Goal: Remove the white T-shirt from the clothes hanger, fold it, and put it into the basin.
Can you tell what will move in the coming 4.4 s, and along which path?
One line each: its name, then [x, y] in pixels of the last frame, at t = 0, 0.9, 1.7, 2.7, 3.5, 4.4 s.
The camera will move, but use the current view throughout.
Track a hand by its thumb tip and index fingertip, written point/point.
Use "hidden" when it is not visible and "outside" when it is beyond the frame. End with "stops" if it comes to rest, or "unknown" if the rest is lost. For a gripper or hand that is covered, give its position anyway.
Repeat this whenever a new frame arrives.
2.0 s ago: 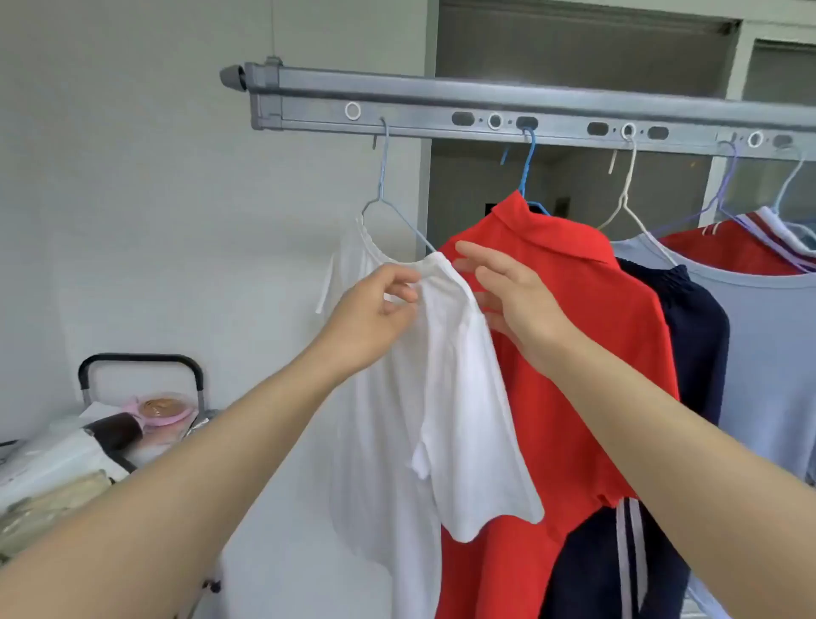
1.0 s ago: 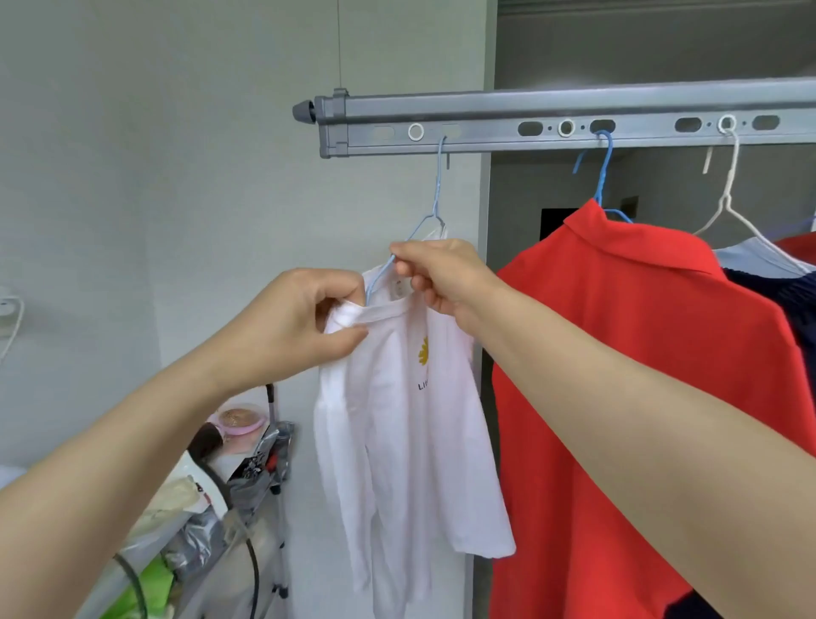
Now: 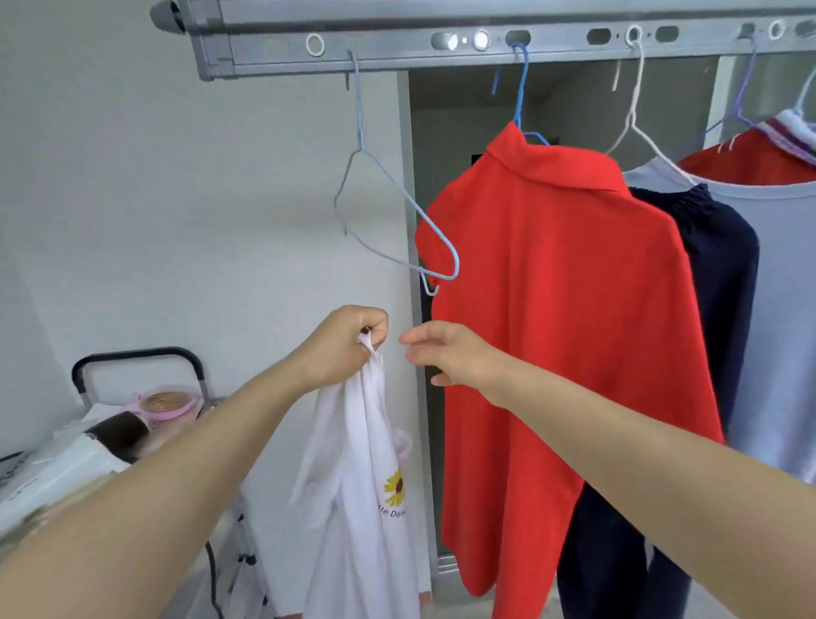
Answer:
white T-shirt with sunflower print: [360, 498] outside outside outside outside outside
left hand: [347, 351]/[368, 346] [476, 522]/[506, 549] outside outside outside outside
right hand: [408, 353]/[400, 339] outside outside unknown

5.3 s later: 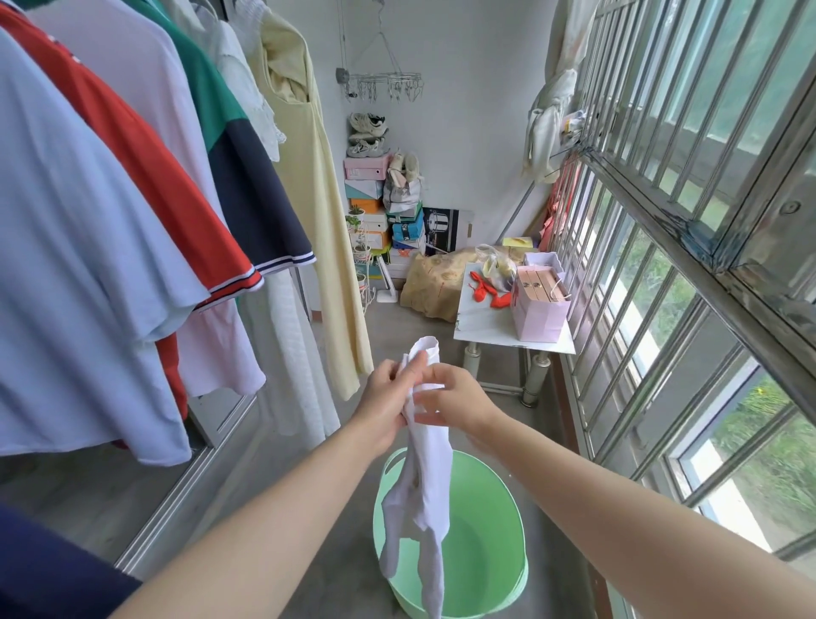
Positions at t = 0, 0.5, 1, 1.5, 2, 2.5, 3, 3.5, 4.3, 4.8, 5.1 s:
white T-shirt with sunflower print: [421, 479] [413, 444] [405, 470] [423, 441] [398, 474] [410, 470] [409, 472] [425, 477] [409, 480] [406, 482] [405, 465]
left hand: [427, 357]/[424, 372] [407, 374]/[386, 366] [398, 360]/[375, 352] [403, 425]/[402, 400] [391, 412]/[379, 410] [365, 424]/[380, 388] [383, 434]/[380, 404] [381, 417]/[372, 411] [397, 383]/[384, 382] [384, 418]/[397, 422] [370, 423]/[348, 382]
right hand: [416, 402]/[407, 391] [433, 394]/[436, 370] [426, 422]/[420, 403] [437, 347]/[422, 346] [443, 434]/[440, 429] [465, 409]/[445, 389] [471, 429]/[448, 409] [465, 413]/[455, 417] [447, 440]/[436, 436] [442, 422]/[435, 414] [456, 411]/[469, 375]

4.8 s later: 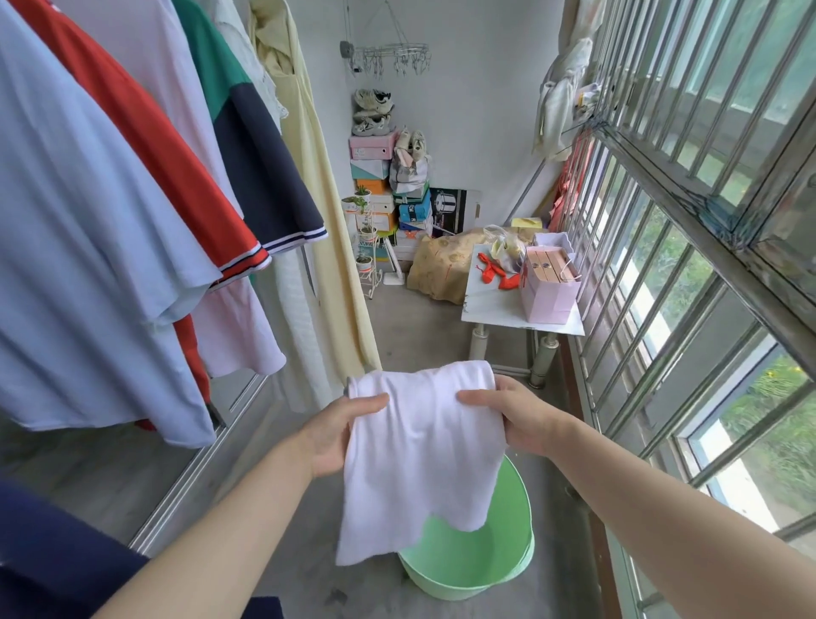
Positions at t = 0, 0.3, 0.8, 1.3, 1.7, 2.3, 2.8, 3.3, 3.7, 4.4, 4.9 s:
white T-shirt with sunflower print: [418, 457] [417, 441] [425, 444] [424, 443] [430, 475] [435, 483] [484, 463] [470, 494] [445, 494] [444, 540] [444, 530]
left hand: [396, 394]/[408, 398] [382, 400]/[359, 360] [390, 426]/[404, 381] [375, 412]/[383, 415] [380, 430]/[366, 434] [371, 467]/[387, 467] [445, 463]/[441, 458] [435, 496]/[440, 489] [419, 537]/[430, 523] [422, 536]/[416, 526] [415, 509]/[413, 512]
right hand: [453, 398]/[446, 391] [468, 388]/[480, 353] [478, 433]/[451, 382] [481, 421]/[489, 423] [478, 418]/[496, 426] [495, 462]/[488, 468] [509, 443]/[509, 454] [503, 493]/[490, 486] [479, 500]/[464, 492] [451, 521]/[455, 515] [455, 503]/[456, 498]

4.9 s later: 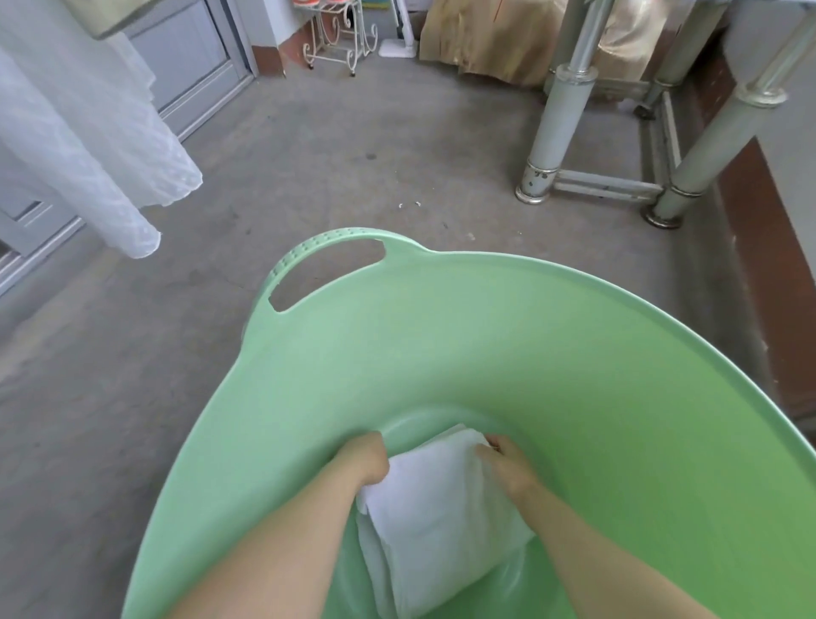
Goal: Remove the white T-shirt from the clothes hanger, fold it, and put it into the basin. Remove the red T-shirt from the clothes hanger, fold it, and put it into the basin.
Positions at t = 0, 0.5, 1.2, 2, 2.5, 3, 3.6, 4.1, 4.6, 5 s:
white T-shirt with sunflower print: [440, 517] [427, 517] [423, 497] [421, 521] [421, 521] hidden hidden hidden hidden hidden
left hand: [374, 459]/[372, 460] [366, 470]/[365, 464] [386, 467]/[400, 455] unknown
right hand: [474, 454]/[476, 443] [468, 472]/[484, 435] [464, 458]/[449, 437] unknown

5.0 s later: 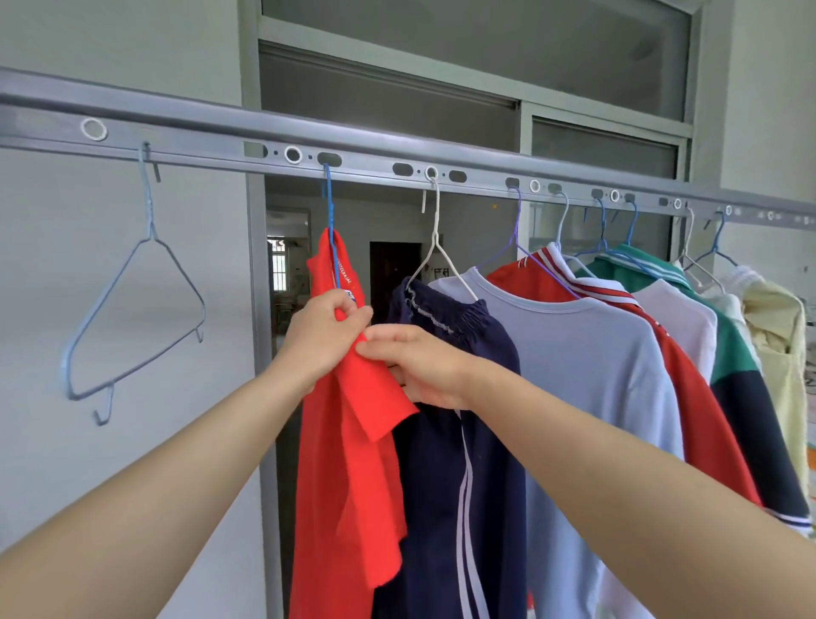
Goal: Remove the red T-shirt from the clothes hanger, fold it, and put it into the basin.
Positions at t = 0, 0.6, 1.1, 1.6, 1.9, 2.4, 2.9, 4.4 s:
red polo T-shirt: [347, 447] [316, 469] [284, 492] [288, 497] [301, 512] [289, 481] [315, 455] [239, 539]
bright blue wire hanger: [335, 262] [303, 284] [294, 298] [310, 301] [308, 311] [328, 292] [353, 286] [349, 292]
left hand: [367, 307]/[359, 323] [276, 361]/[295, 329] [254, 410]/[289, 367] [258, 441]/[282, 398] [312, 437]/[325, 400] [261, 394]/[266, 384] [291, 311]/[297, 315] [271, 421]/[261, 420]
right hand: [352, 350]/[343, 351] [282, 328]/[289, 336] [276, 321]/[279, 325] [299, 312]/[301, 319] [295, 317]/[297, 325] [335, 299]/[306, 311] [380, 315]/[373, 318] [416, 305]/[378, 311]

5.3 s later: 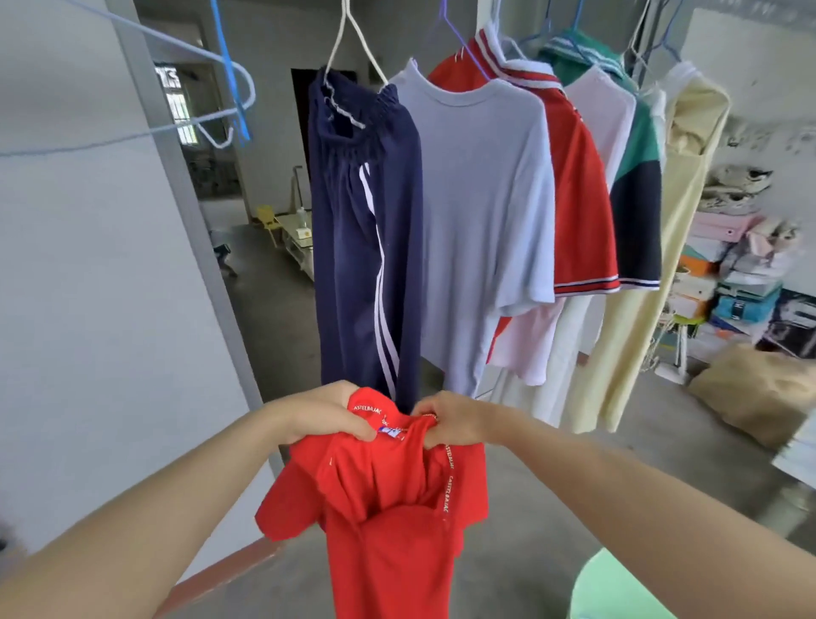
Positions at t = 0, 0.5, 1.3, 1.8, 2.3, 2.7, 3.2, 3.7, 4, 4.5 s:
red polo T-shirt: [386, 517] [551, 508] outside outside outside outside outside outside outside outside
left hand: [374, 440]/[388, 427] [512, 399]/[526, 396] [778, 343]/[773, 345] [795, 255]/outside outside [755, 301]/[785, 308] outside [751, 291]/[772, 292] [748, 277]/[740, 292] [765, 282]/[777, 295]
right hand: [424, 443]/[413, 437] [685, 423]/[672, 408] outside outside outside outside outside outside outside outside

